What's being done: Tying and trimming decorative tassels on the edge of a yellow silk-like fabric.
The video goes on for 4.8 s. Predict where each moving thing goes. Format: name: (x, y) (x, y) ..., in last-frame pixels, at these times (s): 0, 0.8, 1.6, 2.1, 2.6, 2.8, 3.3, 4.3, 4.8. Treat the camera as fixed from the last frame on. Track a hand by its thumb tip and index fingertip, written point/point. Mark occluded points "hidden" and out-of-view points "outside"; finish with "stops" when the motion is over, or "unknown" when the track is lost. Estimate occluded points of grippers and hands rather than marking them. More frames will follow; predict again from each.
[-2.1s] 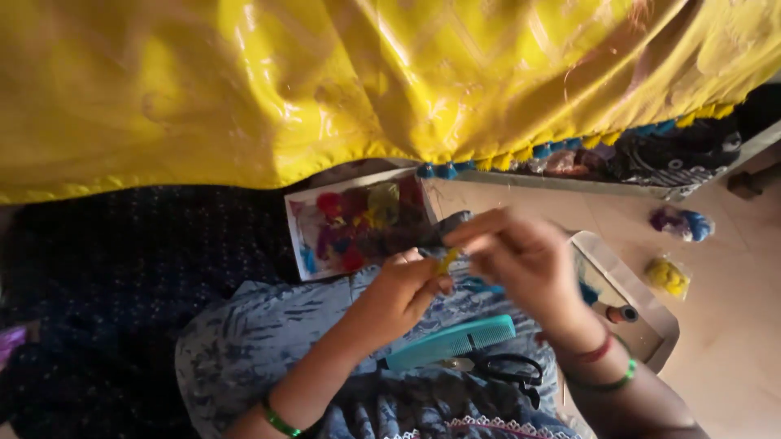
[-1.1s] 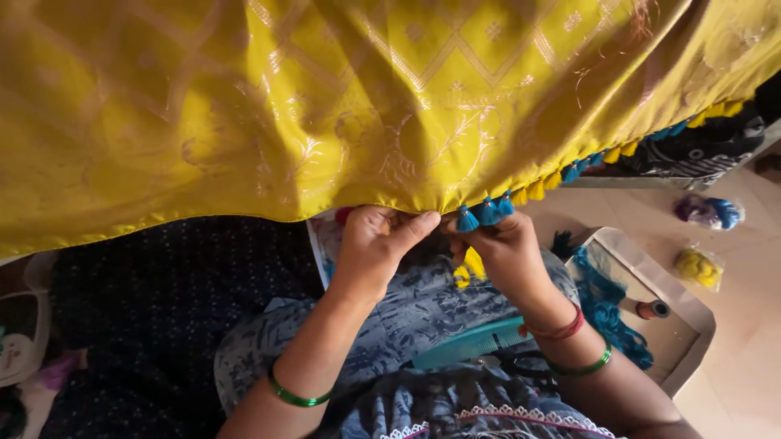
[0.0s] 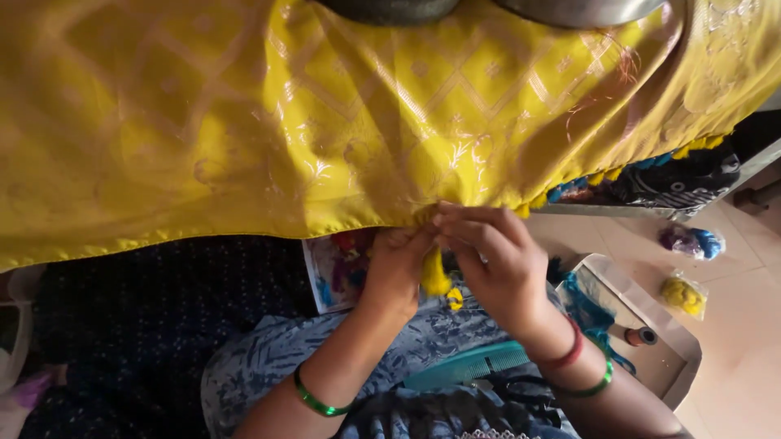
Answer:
yellow silk fabric: (366, 116) (360, 123) (358, 135) (328, 106) (328, 106) (328, 106) (356, 130) (355, 124) (359, 136)
yellow tassel thread bundle: (434, 271) (443, 256) (473, 262) (428, 231) (430, 238) (427, 231) (435, 240) (438, 264) (433, 246)
dark metal pot: (388, 9) (388, 9) (388, 9) (388, 9) outside outside stops
left hand: (436, 222)/(446, 216) (432, 214)/(450, 203) (434, 236)/(434, 228) (423, 228)/(439, 238) (424, 233)/(435, 241) (417, 233)/(429, 237) (412, 237)/(411, 226) (426, 228)/(434, 213) (427, 241)/(437, 245)
right hand: (444, 238)/(447, 226) (490, 178)/(490, 180) (581, 234)/(573, 241) (470, 102)/(497, 86) outside (491, 166)/(491, 171) (442, 228)/(436, 224) (449, 271)/(439, 295) (436, 212)/(420, 209)

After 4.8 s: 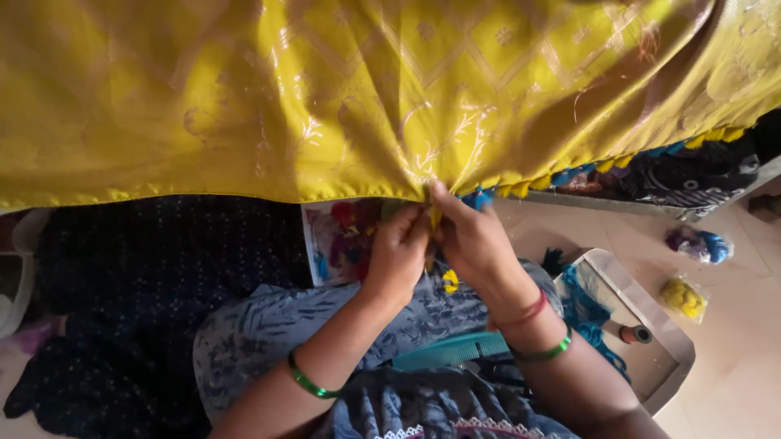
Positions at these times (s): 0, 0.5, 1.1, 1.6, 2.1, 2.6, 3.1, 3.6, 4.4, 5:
yellow silk fabric: (366, 98) (384, 152) (372, 94) (370, 76) (354, 72) (359, 70) (372, 78) (368, 59) (376, 69) (376, 69)
yellow tassel thread bundle: (434, 222) (437, 218) (431, 222) (434, 211) (429, 215) (429, 208) (441, 222) (451, 206) (432, 200) (439, 217)
teal plastic comb: (451, 351) (451, 351) (464, 368) (508, 209) (502, 240) (497, 262) (432, 345) stops
left hand: (429, 216)/(439, 222) (439, 182)/(445, 175) (434, 180)/(439, 179) (439, 180)/(442, 184) (432, 182)/(443, 186) (435, 182)/(441, 188) (439, 224)/(449, 231) (344, 183)/(351, 172) (438, 206)/(437, 200) (432, 210)/(434, 222)
right hand: (441, 186)/(424, 182) (463, 219)/(459, 204) (467, 373)/(464, 355) (515, 214)/(487, 190) (497, 246)/(474, 234) (499, 279)/(476, 261) (476, 192)/(447, 194) (462, 183)/(458, 182) (461, 197)/(440, 184) (438, 220)/(425, 228)

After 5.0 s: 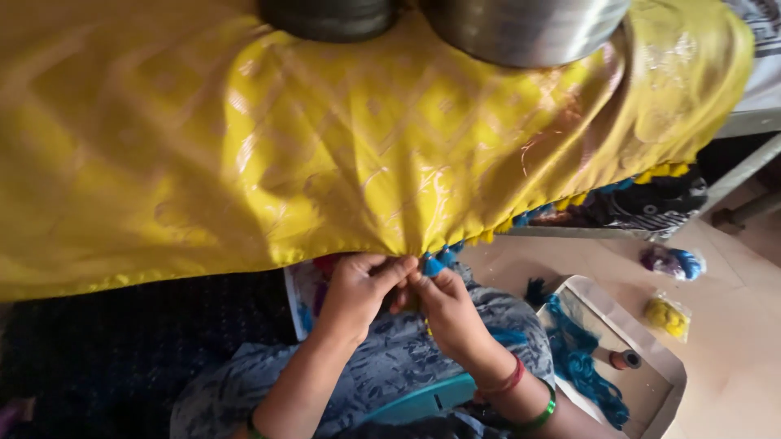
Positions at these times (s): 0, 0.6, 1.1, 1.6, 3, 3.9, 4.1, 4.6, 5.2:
yellow tassel thread bundle: (415, 271) (407, 264) (409, 267) (413, 271) (410, 264) (392, 246) (392, 242) (384, 284) (387, 249)
thin copper thread strand: (527, 159) (521, 163) (500, 182) (390, 305) (380, 304) (346, 251) (358, 243) (374, 276) (356, 252)
left hand: (407, 265)/(411, 275) (403, 257)/(408, 251) (411, 260)/(416, 262) (403, 253)/(413, 259) (402, 247)/(414, 255) (387, 254)/(393, 248) (382, 250)/(386, 244) (393, 256)/(401, 258) (382, 256)/(379, 253)
right hand: (414, 273)/(402, 283) (513, 181)/(522, 182) (500, 223)/(493, 210) (416, 319)/(414, 311) (404, 314)/(410, 287) (376, 253)/(358, 246) (378, 224)/(360, 212) (394, 278)/(392, 255) (378, 240)/(364, 233)

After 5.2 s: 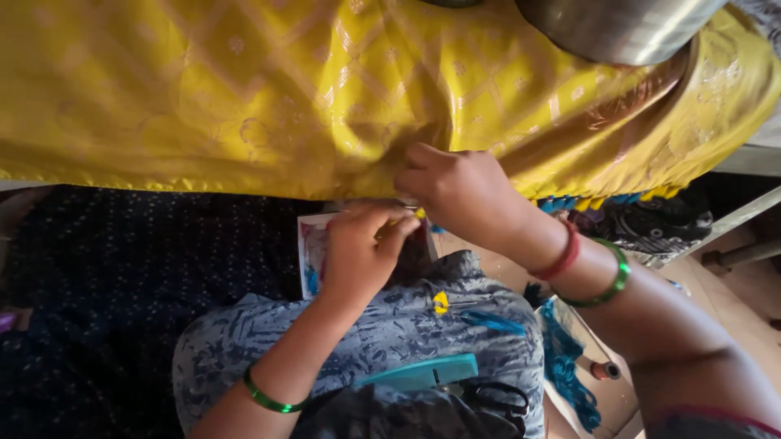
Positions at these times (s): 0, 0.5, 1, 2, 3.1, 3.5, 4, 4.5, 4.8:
yellow tassel thread bundle: (419, 216) (409, 240) (407, 226) (418, 225) (418, 226) (419, 226) (415, 236) (411, 247) (430, 228)
thin copper thread strand: (409, 205) (422, 223) (425, 223) (426, 223) (428, 225) (428, 222) (421, 219) (434, 221) (432, 236)
left hand: (412, 223)/(409, 219) (414, 221)/(420, 220) (413, 224)/(411, 217) (421, 225)/(413, 221) (431, 234)/(423, 230) (427, 239)/(424, 234) (416, 231)/(414, 223) (432, 252)/(429, 247) (429, 247)/(429, 234)
right hand: (414, 205)/(401, 197) (426, 233)/(429, 220) (446, 243)/(438, 235) (438, 217)/(434, 214) (437, 220)/(445, 216) (443, 227)/(435, 219) (437, 230)/(428, 213) (444, 198)/(447, 194) (442, 238)/(442, 235)

